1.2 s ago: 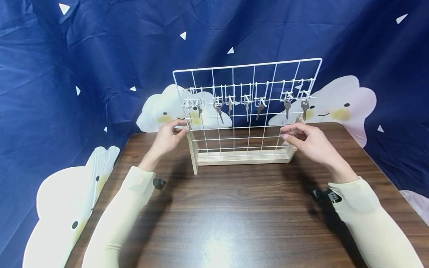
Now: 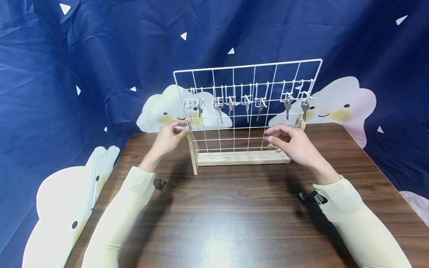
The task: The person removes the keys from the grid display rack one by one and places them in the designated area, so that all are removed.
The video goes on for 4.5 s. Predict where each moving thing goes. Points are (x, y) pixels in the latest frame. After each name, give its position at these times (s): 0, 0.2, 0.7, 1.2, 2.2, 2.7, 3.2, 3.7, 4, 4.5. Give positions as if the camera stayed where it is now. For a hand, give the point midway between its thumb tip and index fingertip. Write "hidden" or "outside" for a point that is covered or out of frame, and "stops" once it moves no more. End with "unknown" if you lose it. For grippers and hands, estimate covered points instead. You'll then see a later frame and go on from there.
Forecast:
right hand: (271, 136) (269, 136) (263, 136) (256, 135) (239, 132) (230, 130) (224, 131) (218, 130) (215, 130) (210, 128)

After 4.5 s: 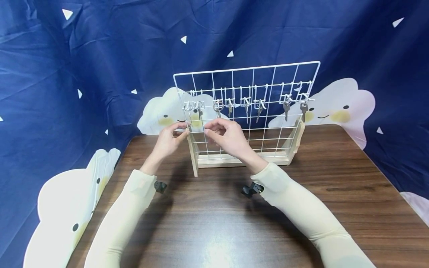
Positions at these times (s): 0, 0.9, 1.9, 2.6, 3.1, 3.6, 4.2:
small silver key with ring: (189, 114) (189, 114) (189, 114) (188, 116) (187, 119) (188, 121) (188, 124)
right hand: (210, 130) (201, 125) (196, 118) stops

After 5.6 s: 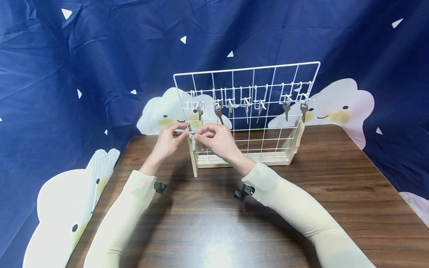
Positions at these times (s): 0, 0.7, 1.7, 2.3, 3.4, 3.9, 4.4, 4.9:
small silver key with ring: (192, 140) (196, 148) (198, 162) (200, 172) (202, 186) (204, 189) stops
right hand: (200, 137) (202, 145) (206, 159) (207, 169) (208, 182) (210, 185) stops

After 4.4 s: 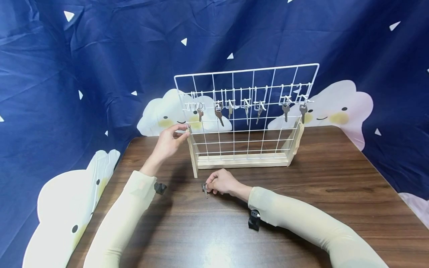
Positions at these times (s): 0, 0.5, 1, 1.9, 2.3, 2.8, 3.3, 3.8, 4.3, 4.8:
right hand: (212, 187) (211, 188) (212, 189) (215, 186) (214, 182) (214, 176) (214, 171) (213, 163) (213, 156) (212, 147)

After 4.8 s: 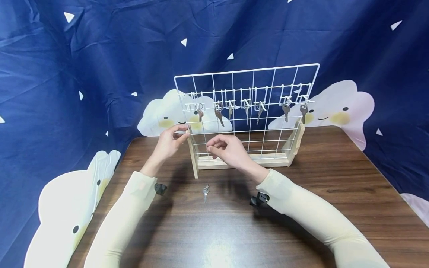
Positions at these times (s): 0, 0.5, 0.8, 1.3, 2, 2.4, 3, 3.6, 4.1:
right hand: (212, 148) (211, 139) (210, 135) (209, 128) (208, 121) (207, 118) stops

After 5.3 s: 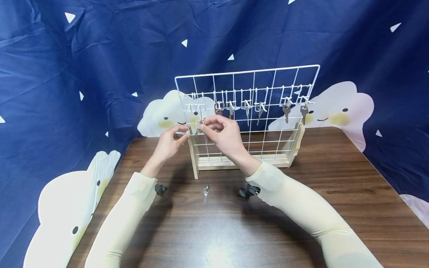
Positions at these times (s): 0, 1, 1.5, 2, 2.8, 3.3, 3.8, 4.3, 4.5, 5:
broad-headed silver key with ring: (198, 128) (204, 143) (208, 152) (210, 162) (212, 173) (213, 179) (213, 186) (215, 191) stops
right hand: (206, 126) (211, 140) (215, 150) (218, 158) (220, 169) (220, 176) (222, 183) (222, 187) stops

